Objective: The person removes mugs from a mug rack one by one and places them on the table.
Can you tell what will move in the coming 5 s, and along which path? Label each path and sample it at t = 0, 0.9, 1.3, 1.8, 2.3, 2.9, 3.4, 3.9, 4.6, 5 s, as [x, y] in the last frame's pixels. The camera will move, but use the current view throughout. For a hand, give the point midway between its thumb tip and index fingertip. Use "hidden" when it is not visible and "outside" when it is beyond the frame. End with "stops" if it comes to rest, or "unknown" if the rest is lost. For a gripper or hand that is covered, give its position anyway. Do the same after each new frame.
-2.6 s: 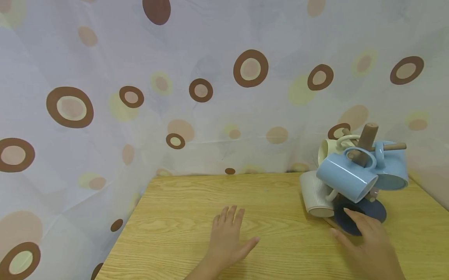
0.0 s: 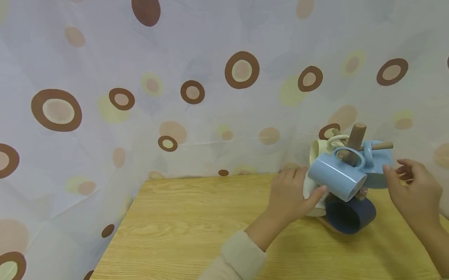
light blue mug: [337, 177] [337, 177] [337, 177] [337, 177] [337, 177] [357, 180] [357, 180] [355, 178] [357, 180] [363, 180]
left hand: [318, 178] [340, 158] [348, 158] [348, 156] [347, 157] [348, 156] [346, 158] [346, 158] [344, 156] [340, 154]
right hand: [391, 163] [385, 141] [381, 142] [379, 144] [377, 144] [376, 145] [378, 146] [377, 147] [378, 148] [378, 151]

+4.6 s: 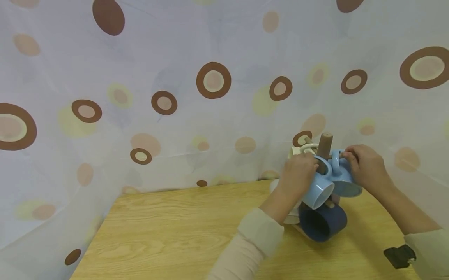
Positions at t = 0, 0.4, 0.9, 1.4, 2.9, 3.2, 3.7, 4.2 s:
wooden mug rack with hanging mugs: [319, 183] [319, 183] [319, 183] [319, 183] [294, 190] [288, 190] [275, 191] [261, 190]
light blue mug: [318, 190] [319, 190] [318, 191] [317, 190] [292, 196] [286, 197] [273, 197] [259, 196]
light blue mug: [345, 177] [346, 178] [346, 178] [345, 178] [319, 183] [312, 183] [299, 183] [283, 182]
left hand: [314, 162] [310, 160] [313, 164] [311, 165] [287, 169] [282, 170] [269, 170] [255, 171]
right hand: [344, 153] [343, 156] [344, 157] [343, 157] [317, 159] [311, 160] [297, 160] [282, 159]

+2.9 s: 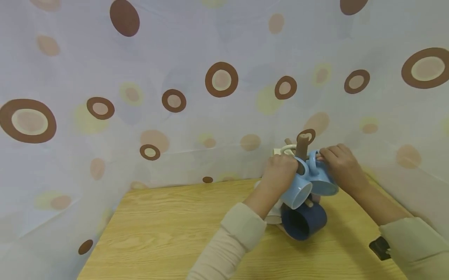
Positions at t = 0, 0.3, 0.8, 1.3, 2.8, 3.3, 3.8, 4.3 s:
wooden mug rack with hanging mugs: [298, 184] [292, 184] [281, 184] [267, 183] [241, 183] stops
light blue mug: [297, 190] [290, 191] [279, 191] [265, 190] [233, 189] [228, 187] stops
light blue mug: [322, 177] [315, 178] [303, 177] [288, 176] [258, 178] [255, 181] stops
left hand: [292, 165] [287, 166] [275, 166] [261, 166] [234, 164] [230, 163] [229, 163] [225, 163]
right hand: [321, 155] [315, 156] [301, 155] [287, 155] [258, 156] [257, 157] stops

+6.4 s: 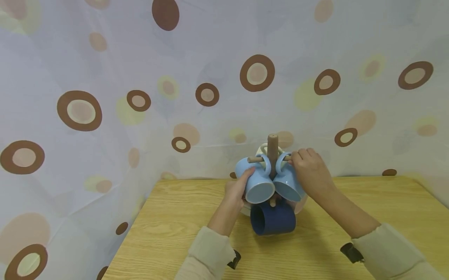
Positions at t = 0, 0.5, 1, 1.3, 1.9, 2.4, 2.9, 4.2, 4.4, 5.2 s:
light blue mug: [256, 180] [251, 180] [246, 179] [243, 179] [240, 192] [240, 193] [241, 195] [251, 205] [254, 205] [278, 215]
left hand: [253, 173] [248, 174] [244, 174] [241, 175] [240, 183] [240, 185] [241, 188] [246, 192] [238, 183] [254, 159]
right hand: [294, 158] [295, 158] [294, 158] [294, 158] [293, 159] [293, 156] [270, 193] [267, 207] [271, 209] [302, 224]

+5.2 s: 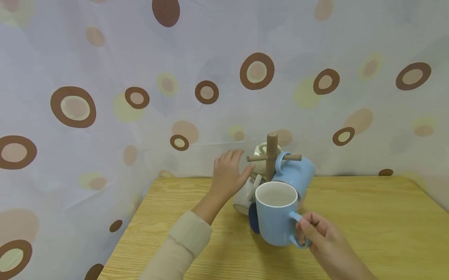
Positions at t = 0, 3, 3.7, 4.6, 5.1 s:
light blue mug: [277, 213] [335, 209] [332, 209] [332, 212] [333, 213]
right hand: [302, 222] [351, 212] [347, 211] [340, 219] [340, 223]

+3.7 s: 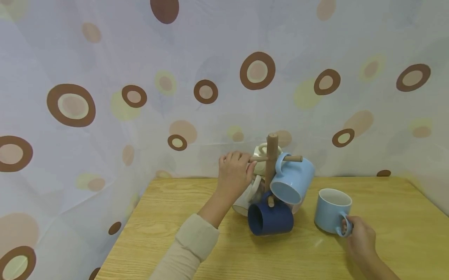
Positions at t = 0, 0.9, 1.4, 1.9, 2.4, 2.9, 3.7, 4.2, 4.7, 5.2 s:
light blue mug: [293, 180] [293, 180] [293, 180] [293, 180] [293, 180] [293, 180] [293, 180] [293, 181] [293, 182] [303, 181]
right hand: [347, 213] [340, 221] [340, 225] [342, 228] [333, 212] [314, 188] [305, 173] [304, 174] [305, 177] [318, 177]

